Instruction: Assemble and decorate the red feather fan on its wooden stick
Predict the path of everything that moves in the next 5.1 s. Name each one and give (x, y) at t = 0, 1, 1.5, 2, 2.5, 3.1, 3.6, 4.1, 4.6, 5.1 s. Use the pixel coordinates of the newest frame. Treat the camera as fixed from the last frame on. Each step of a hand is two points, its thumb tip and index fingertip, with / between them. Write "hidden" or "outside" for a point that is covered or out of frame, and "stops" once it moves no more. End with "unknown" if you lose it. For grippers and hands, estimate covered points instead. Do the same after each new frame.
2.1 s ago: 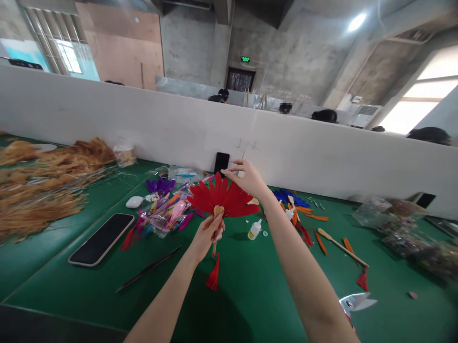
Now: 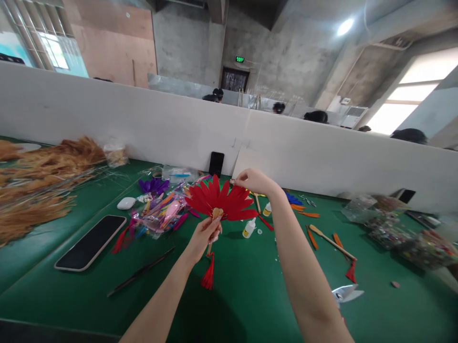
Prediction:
left hand: (220, 219)/(220, 230) (222, 220)/(220, 232) (211, 215)/(213, 203) (209, 222)/(211, 199) (215, 226)/(212, 204) (216, 234)/(216, 212) (214, 236)/(215, 213) (215, 237)/(215, 219) (215, 239)/(215, 220) (215, 241)/(216, 221)
right hand: (232, 182)/(236, 189) (217, 172)/(215, 175) (226, 236)/(230, 221) (214, 218)/(210, 210) (215, 216)/(209, 216) (220, 215)/(213, 213) (218, 217)/(213, 214) (217, 217)/(211, 218) (218, 215)/(213, 219) (216, 216)/(212, 221)

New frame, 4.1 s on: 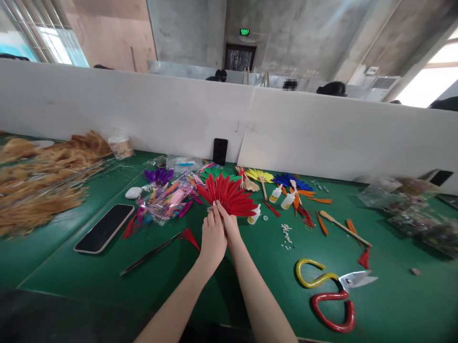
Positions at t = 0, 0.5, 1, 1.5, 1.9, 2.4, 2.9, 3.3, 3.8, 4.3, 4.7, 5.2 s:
red feather fan with wooden handle and tassel: (223, 199) (224, 198) (223, 198) (224, 199) (224, 200) (224, 201) (219, 204) (213, 211) (215, 222) (214, 224) (217, 225) (219, 218)
left hand: (218, 223)/(217, 206) (219, 225)/(218, 207) (218, 227)/(219, 208) (219, 227)/(219, 209) (219, 228)/(219, 207) (214, 231)/(216, 207) (208, 229)/(204, 209) (202, 221)/(204, 212) (205, 215)/(206, 230) (214, 216)/(215, 228) (220, 205)/(219, 212) (212, 198)/(213, 206)
right hand: (219, 204)/(213, 205) (220, 202)/(215, 206) (218, 203)/(215, 208) (219, 204)/(216, 208) (219, 204)/(215, 207) (219, 204)/(214, 207) (214, 204)/(210, 211) (204, 224)/(204, 219) (208, 235)/(205, 233) (208, 237)/(208, 228) (210, 234)/(209, 228) (213, 231)/(214, 227)

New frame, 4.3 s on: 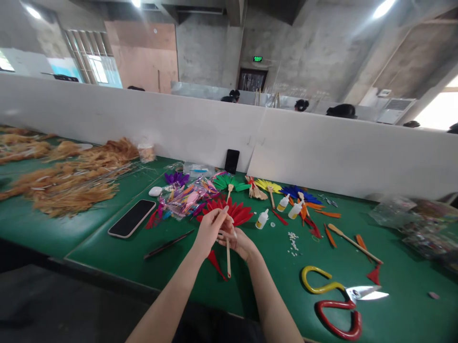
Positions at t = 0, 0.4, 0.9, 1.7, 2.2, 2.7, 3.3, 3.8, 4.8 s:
left hand: (229, 209)/(229, 220) (233, 203)/(231, 209) (226, 198)/(226, 205) (228, 201)/(225, 204) (223, 197)/(225, 206) (223, 197)/(225, 207) (220, 195)/(222, 209) (227, 201)/(229, 207) (145, 279)/(146, 277)
right hand: (220, 232)/(219, 226) (222, 229)/(221, 225) (224, 227)/(225, 226) (226, 228)/(224, 225) (226, 227)/(224, 225) (226, 225)/(225, 225) (226, 226)/(227, 227) (226, 225)/(224, 224) (231, 219)/(223, 220)

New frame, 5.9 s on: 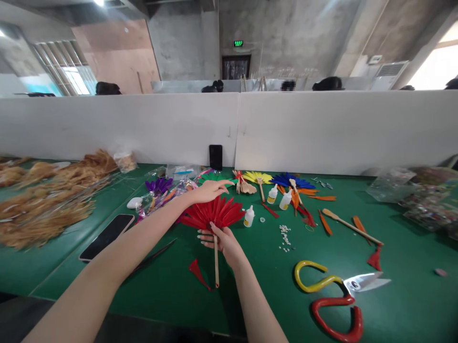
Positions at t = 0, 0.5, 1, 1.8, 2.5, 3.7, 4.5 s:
left hand: (225, 191)/(235, 186) (230, 203)/(236, 194) (228, 204)/(234, 196) (227, 202)/(232, 196) (228, 200)/(232, 196) (228, 199)/(235, 193) (229, 198)/(234, 197)

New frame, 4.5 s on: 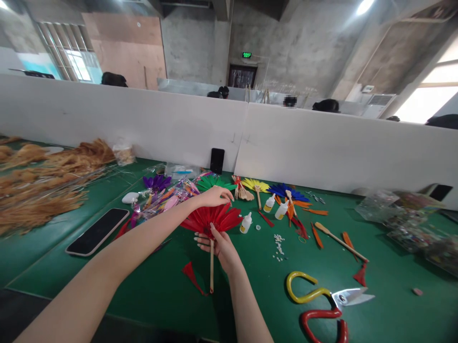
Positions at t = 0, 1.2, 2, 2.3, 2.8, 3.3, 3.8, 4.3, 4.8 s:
left hand: (228, 202)/(234, 201) (214, 188)/(216, 188) (232, 205)/(225, 206) (233, 204)/(224, 205) (231, 202)/(231, 202) (227, 208)/(228, 211) (225, 206)/(226, 208) (224, 205)/(226, 208) (224, 202)/(227, 208)

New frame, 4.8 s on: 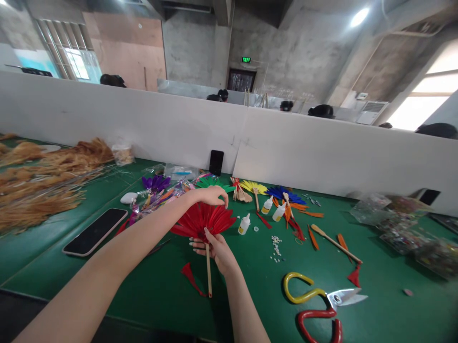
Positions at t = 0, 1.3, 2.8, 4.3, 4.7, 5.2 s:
left hand: (223, 204)/(226, 209) (214, 200)/(209, 201) (212, 199)/(204, 204) (214, 210)/(203, 209) stops
right hand: (205, 227)/(199, 233) (202, 231)/(197, 233) (203, 229)/(197, 233) (198, 239)/(197, 236) stops

